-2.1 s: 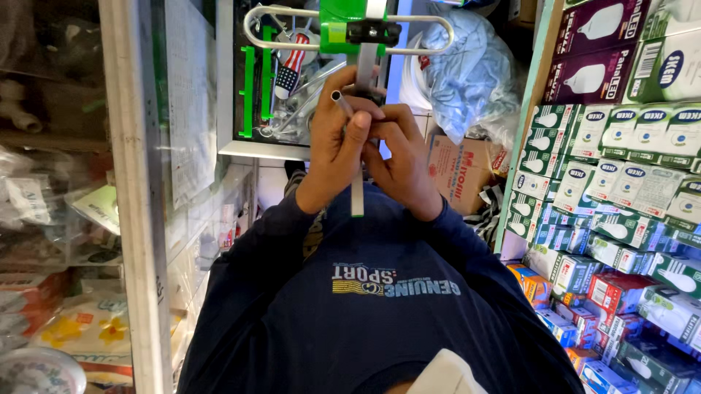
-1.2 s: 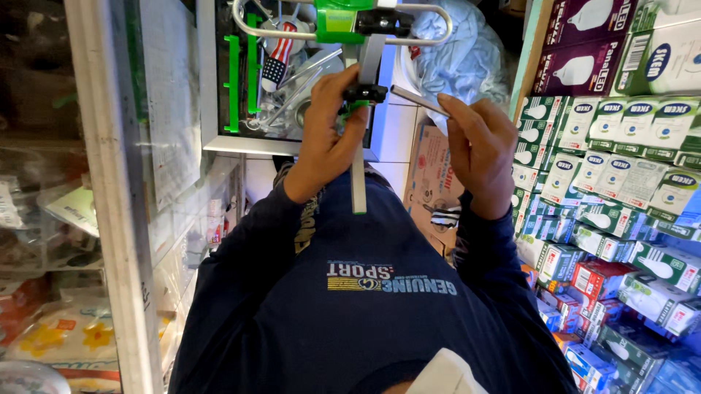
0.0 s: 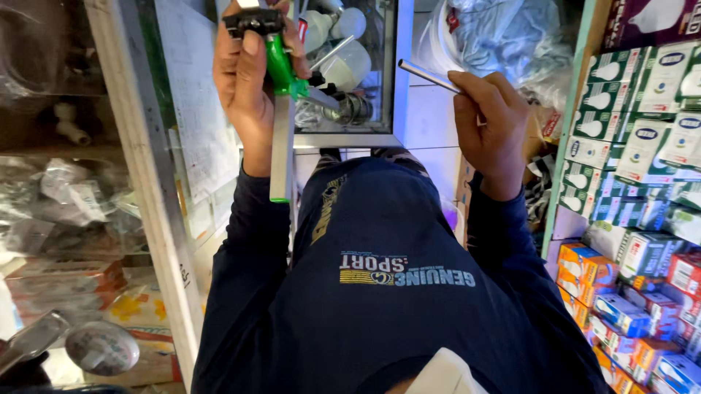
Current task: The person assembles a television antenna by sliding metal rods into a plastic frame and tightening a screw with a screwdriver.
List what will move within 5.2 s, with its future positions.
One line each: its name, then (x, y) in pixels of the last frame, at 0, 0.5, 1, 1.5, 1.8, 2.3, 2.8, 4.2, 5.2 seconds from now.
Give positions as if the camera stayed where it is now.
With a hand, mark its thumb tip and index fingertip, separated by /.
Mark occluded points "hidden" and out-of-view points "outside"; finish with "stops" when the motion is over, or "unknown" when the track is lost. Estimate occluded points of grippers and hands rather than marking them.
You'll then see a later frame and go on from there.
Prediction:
green and silver TV antenna frame: (276, 60) (268, 64) (264, 62) (254, 59) (262, 67) (284, 84) (268, 66) (262, 29) (282, 15)
short metal rod: (432, 77) (399, 61) (353, 65) (354, 62) (352, 58) (355, 54) (366, 49) hidden (370, 46)
screwdriver with American flag handle: (302, 30) (302, 30) (302, 30) (302, 30) (302, 30) (302, 30) (302, 30) (302, 30) (406, 22)
left hand: (251, 47)/(265, 8) (237, 54)/outside (236, 50)/outside (227, 42)/outside (247, 54)/(252, 7) (275, 78)/(280, 38) (247, 50)/(255, 4) outside outside
right hand: (460, 92)/(457, 74) (418, 85)/(417, 73) (365, 88)/(368, 76) (363, 85)/(368, 73) (364, 83)/(368, 71) (368, 77)/(372, 69) (355, 101)/(353, 79) (333, 85)/(312, 60) (396, 34)/(418, 24)

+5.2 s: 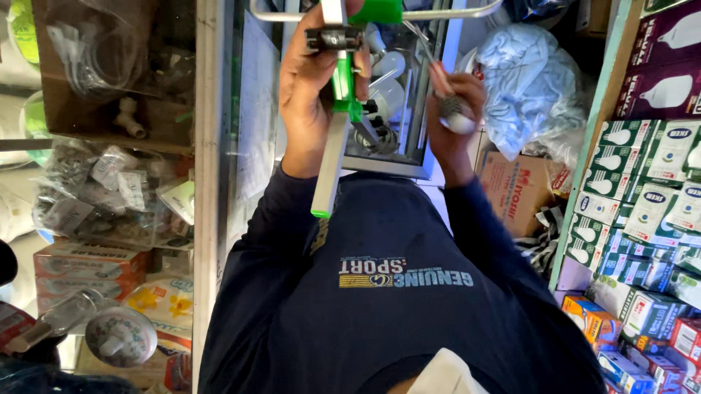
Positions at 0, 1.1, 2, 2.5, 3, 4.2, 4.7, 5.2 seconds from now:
green and silver TV antenna frame: (344, 77) (359, 76) (619, 20) (659, 41) outside hidden (493, 59) (438, 41)
screwdriver with American flag handle: (442, 85) (532, 168) (612, 140) outside (659, 144) (535, 189) (576, 110) (484, 100)
left hand: (327, 56)/(345, 7) (354, 48)/(363, 22) unknown
right hand: (432, 94)/(453, 88) (562, 122)/(545, 115) (537, 91)/(556, 74) (634, 62)/(666, 44) (588, 104)/(608, 95) (518, 157)/(519, 159) (501, 109)/(514, 69) (425, 93)/(436, 78)

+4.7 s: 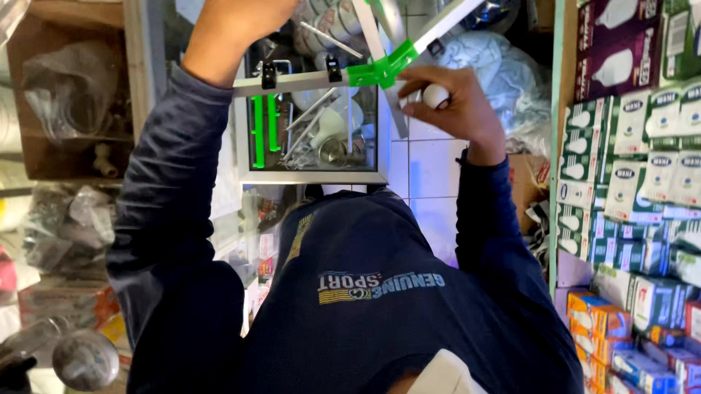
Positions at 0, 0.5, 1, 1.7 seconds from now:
green and silver TV antenna frame: (383, 68) (329, 58) (324, 42) (311, 38)
screwdriver with American flag handle: (432, 96) (358, 99) (354, 91) (436, 101)
right hand: (404, 111)/(403, 73) (329, 106)/(336, 91) (322, 97)/(328, 84) (466, 69)/(459, 59)

